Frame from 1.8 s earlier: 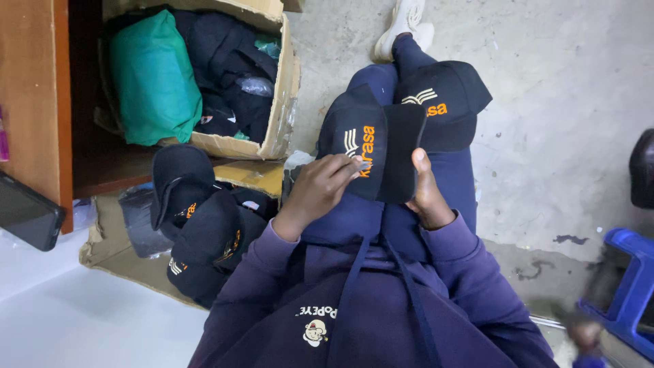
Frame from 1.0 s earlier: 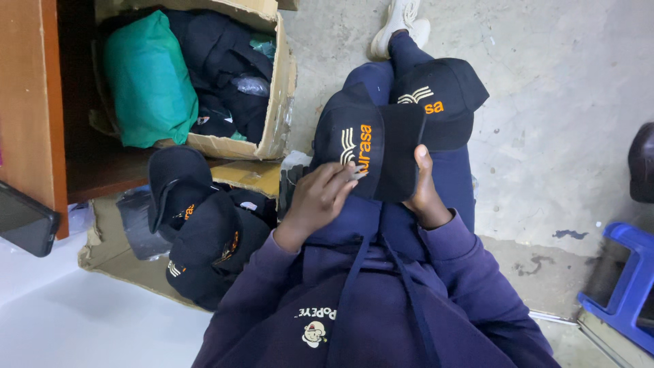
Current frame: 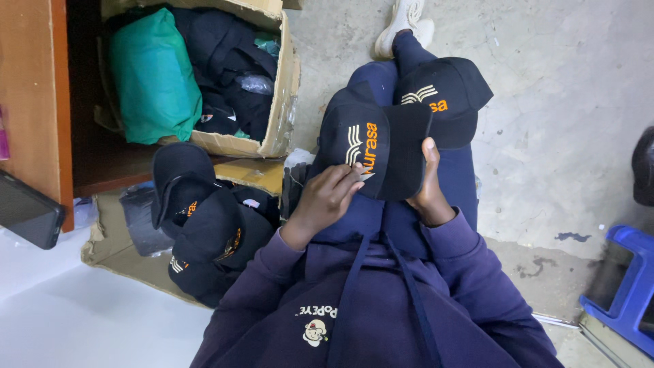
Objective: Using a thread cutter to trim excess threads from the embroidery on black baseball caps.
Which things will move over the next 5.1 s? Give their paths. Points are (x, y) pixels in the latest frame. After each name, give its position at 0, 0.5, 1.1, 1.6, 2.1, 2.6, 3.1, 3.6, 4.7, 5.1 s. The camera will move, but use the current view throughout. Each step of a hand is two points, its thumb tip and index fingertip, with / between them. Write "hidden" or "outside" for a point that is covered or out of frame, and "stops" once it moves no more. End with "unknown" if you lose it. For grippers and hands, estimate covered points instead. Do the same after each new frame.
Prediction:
black kurasa baseball cap: (373, 144) (372, 144) (372, 143) (368, 122) (362, 122) (359, 124) (354, 122) (356, 124) (291, 127) (156, 214)
pink-handled thread cutter: (364, 174) (357, 171) (354, 169) (361, 161) (362, 161) (358, 159) (355, 156) (357, 155) (360, 182) hidden
left hand: (364, 187)/(363, 177) (359, 184)/(360, 174) (353, 182)/(353, 166) (366, 174)/(362, 160) (365, 176)/(360, 162) (361, 172)/(360, 161) (359, 169)/(353, 155) (360, 168)/(356, 157) (345, 181)/(353, 152) (204, 192)/(208, 196)
right hand: (430, 144)/(391, 138) (428, 146)/(394, 137) (420, 170)/(393, 150) (407, 213)/(398, 148) (398, 214)/(389, 145) (398, 214)/(387, 148) (393, 217)/(380, 149) (395, 218)/(381, 153) (381, 185)/(370, 167) (376, 173)/(363, 161)

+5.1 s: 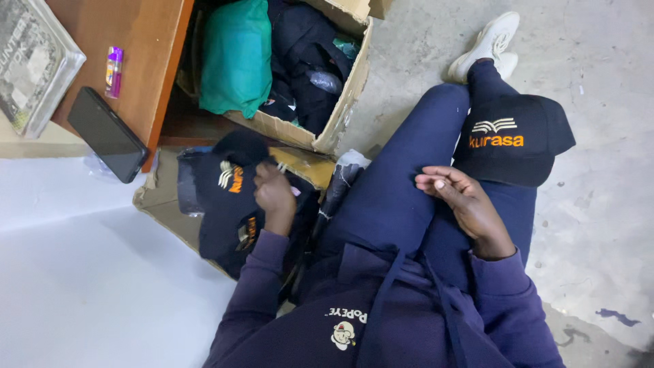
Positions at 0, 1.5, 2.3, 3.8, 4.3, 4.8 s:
black kurasa baseball cap: (511, 137) (493, 122) (463, 125) (454, 156) stops
pink-handled thread cutter: hidden hidden (404, 153) (415, 158) (416, 158) (420, 158)
left hand: (264, 168)/(266, 173) (452, 163)/(461, 151) (427, 150)/(421, 153) (418, 173)/(430, 155) (422, 175)/(430, 157) (426, 173)/(433, 155)
right hand: (438, 189)/(425, 175) (440, 180)/(450, 158) (437, 184)/(445, 156) (513, 176)/(481, 152) (511, 175)/(477, 149) (512, 176)/(475, 145)

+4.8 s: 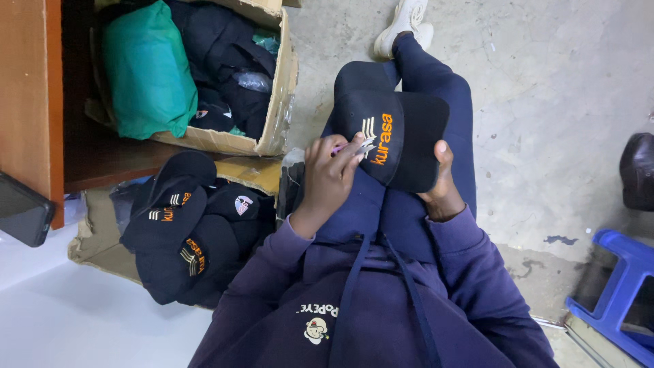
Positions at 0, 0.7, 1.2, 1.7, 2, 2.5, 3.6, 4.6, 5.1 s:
pink-handled thread cutter: (353, 148) (352, 146) (352, 145) (359, 150) (361, 152) (362, 151) (365, 148) (375, 157) (377, 162)
left hand: (362, 161)/(364, 143) (358, 157)/(364, 145) (361, 157)/(364, 141) (361, 162)/(359, 142) (365, 165)/(361, 146) (366, 165)/(363, 146) (367, 160)/(369, 143) (374, 175)/(375, 156) (375, 176)/(375, 163)
right hand: (439, 148)/(401, 125) (447, 147)/(411, 135) (435, 153)/(401, 130) (455, 139)/(412, 128) (458, 135)/(412, 128) (456, 135)/(409, 127) (456, 133)/(412, 122) (451, 132)/(407, 124) (447, 131)/(406, 122)

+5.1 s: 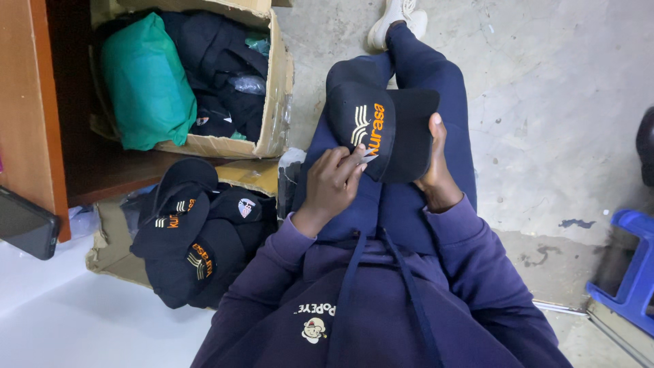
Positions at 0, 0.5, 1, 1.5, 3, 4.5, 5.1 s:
right hand: (437, 119)/(397, 113) (439, 120)/(403, 111) (438, 119)/(398, 112) (436, 119)/(398, 113) (417, 143)/(384, 123) (414, 147)/(377, 126) (416, 146)/(378, 128)

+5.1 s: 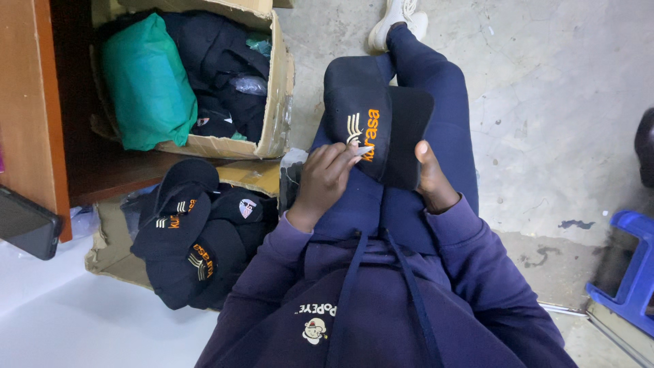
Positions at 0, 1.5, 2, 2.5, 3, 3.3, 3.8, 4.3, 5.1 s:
black kurasa baseball cap: (377, 124) (358, 112) (357, 112) (355, 115) (359, 115) (360, 115) (356, 118) (354, 116) (379, 121)
pink-handled thread cutter: (362, 151) (355, 150) (358, 151) (357, 148) (351, 148) (355, 147) (350, 149) (353, 143) (306, 149)
left hand: (359, 163)/(359, 154) (354, 166)/(351, 150) (358, 165)/(351, 149) (358, 160)/(356, 149) (354, 162)/(348, 145) (357, 161)/(350, 145) (351, 162)/(347, 147) (354, 157)/(353, 146) (354, 136)/(355, 112)
right hand: (417, 147)/(379, 129) (405, 184)/(385, 132) (398, 186)/(379, 135) (398, 188)/(380, 139) (402, 198)/(388, 134) (402, 199)/(391, 134) (402, 201)/(388, 134) (400, 196)/(387, 134) (443, 132)/(407, 119)

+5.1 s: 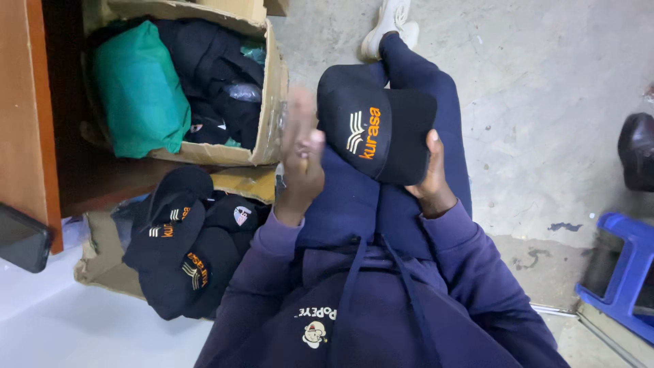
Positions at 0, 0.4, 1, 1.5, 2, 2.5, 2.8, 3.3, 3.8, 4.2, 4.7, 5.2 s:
black kurasa baseball cap: (376, 128) (376, 109) (152, 237) (119, 276) (79, 265) (78, 313) stops
pink-handled thread cutter: (304, 155) (297, 149) (166, 191) (207, 203) (135, 218) (210, 130) hidden hidden hidden (245, 159) (337, 174) (269, 149)
black kurasa baseball cap: hidden hidden (159, 69) (159, 69) (159, 69) (159, 69) (159, 69) (129, 71) (142, 76) (249, 82) (358, 106) (348, 160)
left hand: (351, 143)/(352, 119) (310, 138)/(302, 107) (174, 191)/(182, 199) (190, 212)/(180, 198) (131, 219)/(135, 213) (197, 104)/(201, 102) (206, 117)/(184, 122) (207, 110)/(172, 113) (169, 108)/(142, 97) (263, 151)/(255, 156) (362, 178)/(362, 173) (290, 148)/(286, 121)
right hand: (436, 138)/(402, 126) (437, 153)/(408, 138) (374, 162)/(365, 155) (380, 156)/(371, 153) (378, 155)/(369, 153) (377, 179)/(373, 183) (376, 203)/(375, 211) (370, 207)/(373, 221) (370, 200)/(370, 213) (380, 159)/(348, 156) (396, 125)/(390, 95) (386, 149)/(360, 101)

